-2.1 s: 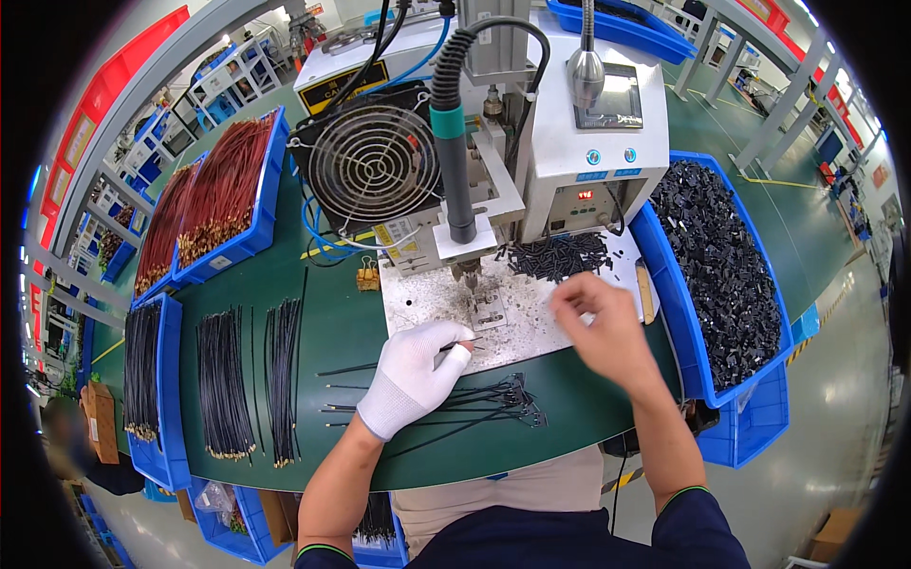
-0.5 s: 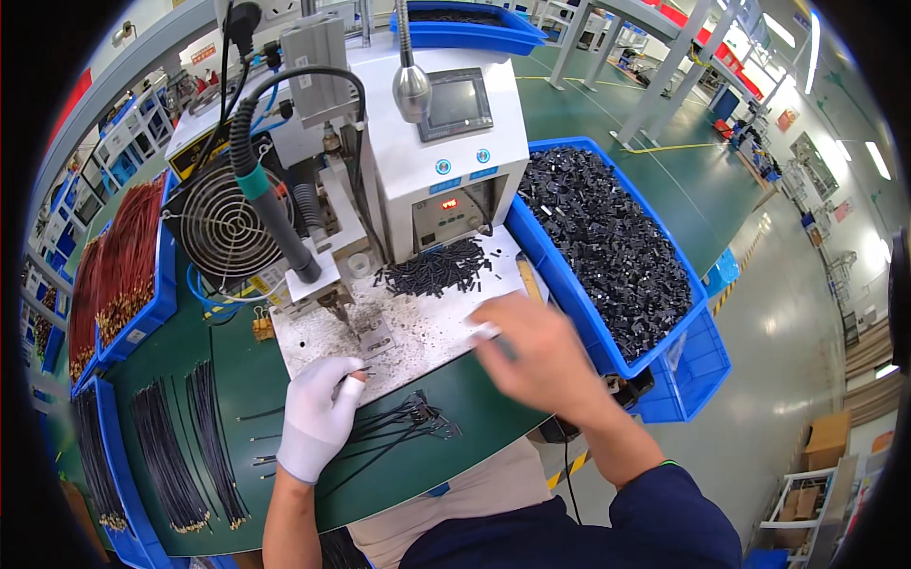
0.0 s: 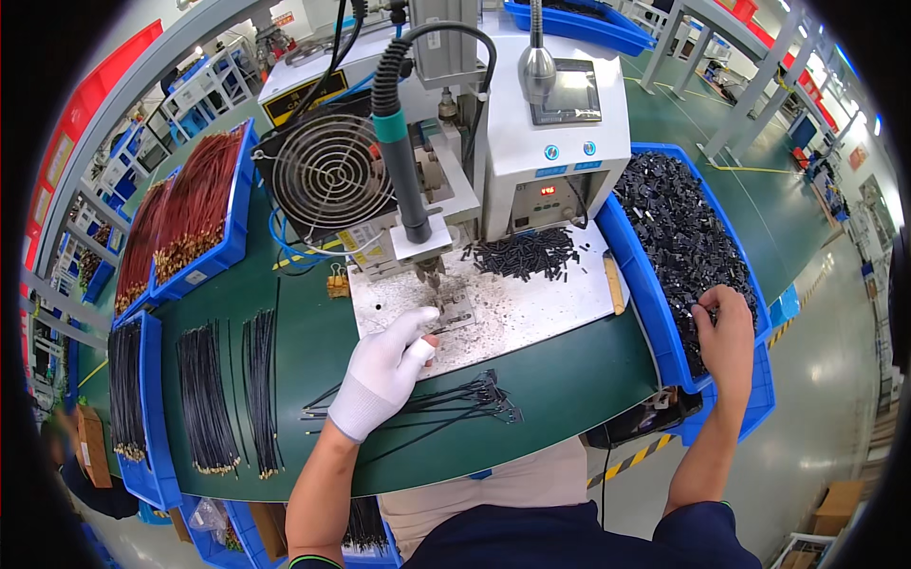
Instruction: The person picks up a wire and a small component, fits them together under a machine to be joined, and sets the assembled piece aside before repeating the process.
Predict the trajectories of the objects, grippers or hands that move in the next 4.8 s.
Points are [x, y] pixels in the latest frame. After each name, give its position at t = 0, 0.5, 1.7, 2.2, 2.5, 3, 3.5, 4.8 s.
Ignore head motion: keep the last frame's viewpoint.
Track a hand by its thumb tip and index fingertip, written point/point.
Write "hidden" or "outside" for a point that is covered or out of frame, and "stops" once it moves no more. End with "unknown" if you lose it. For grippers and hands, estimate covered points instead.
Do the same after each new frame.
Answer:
pair of thin black wires: [337, 388] [328, 358] [336, 337] [336, 333] [335, 331] [335, 332] [335, 330] [386, 400]
small black switch component: [707, 309] [505, 294] [442, 303] [442, 302] [442, 301] [442, 301] [443, 301] [481, 386]
left hand: [424, 342]/[427, 320] [419, 321]/[418, 311] [420, 312]/[421, 305] [421, 311]/[422, 305] [422, 312]/[420, 307] [420, 313]/[419, 307] [420, 311]/[422, 304] [278, 294]/[275, 281]
right hand: [698, 307]/[703, 301] [506, 301]/[498, 281] [448, 311]/[443, 297] [448, 311]/[442, 295] [448, 311]/[441, 295] [447, 311]/[440, 295] [448, 310]/[442, 295] [484, 404]/[487, 383]

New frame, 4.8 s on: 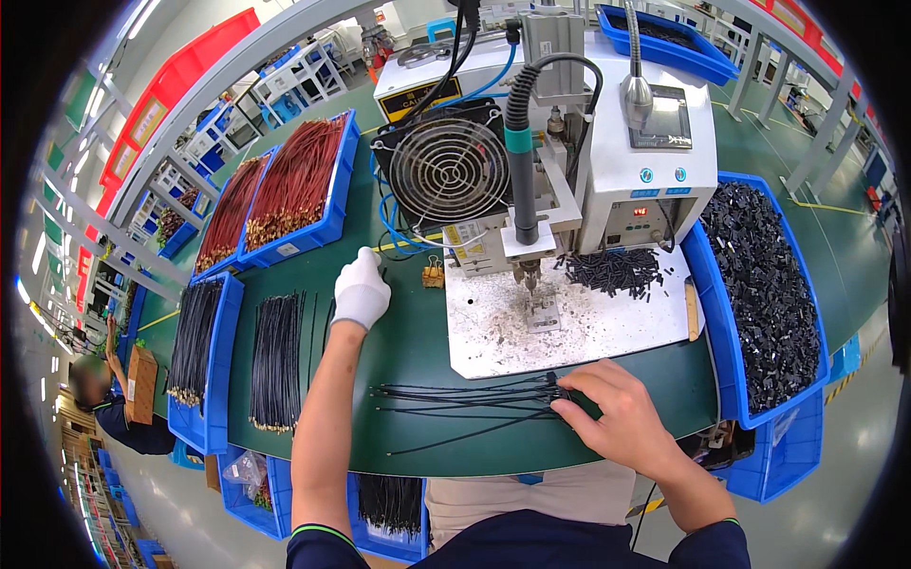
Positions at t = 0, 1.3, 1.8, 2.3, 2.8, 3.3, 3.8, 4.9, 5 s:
pair of thin black wires: [329, 316] [422, 388] [423, 386] [418, 383] [423, 383] [426, 384] [415, 389] [413, 340] [415, 336]
short black sleeve tube: hidden hidden hidden [650, 296] [549, 345] [546, 348] hidden hidden hidden
left hand: [373, 276]/[372, 264] [508, 358]/[512, 334] [525, 354]/[525, 349] [514, 347]/[517, 341] [528, 359]/[528, 353] [530, 359]/[532, 347] [512, 353]/[518, 342] [506, 322]/[507, 316] [507, 320]/[507, 314]
right hand: [557, 407]/[564, 387] [527, 358]/[526, 351] [547, 364]/[547, 352] [644, 305]/[645, 299] [554, 352]/[552, 341] [551, 352]/[550, 344] [709, 338]/[709, 323] [591, 316]/[584, 301] [575, 312]/[570, 300]

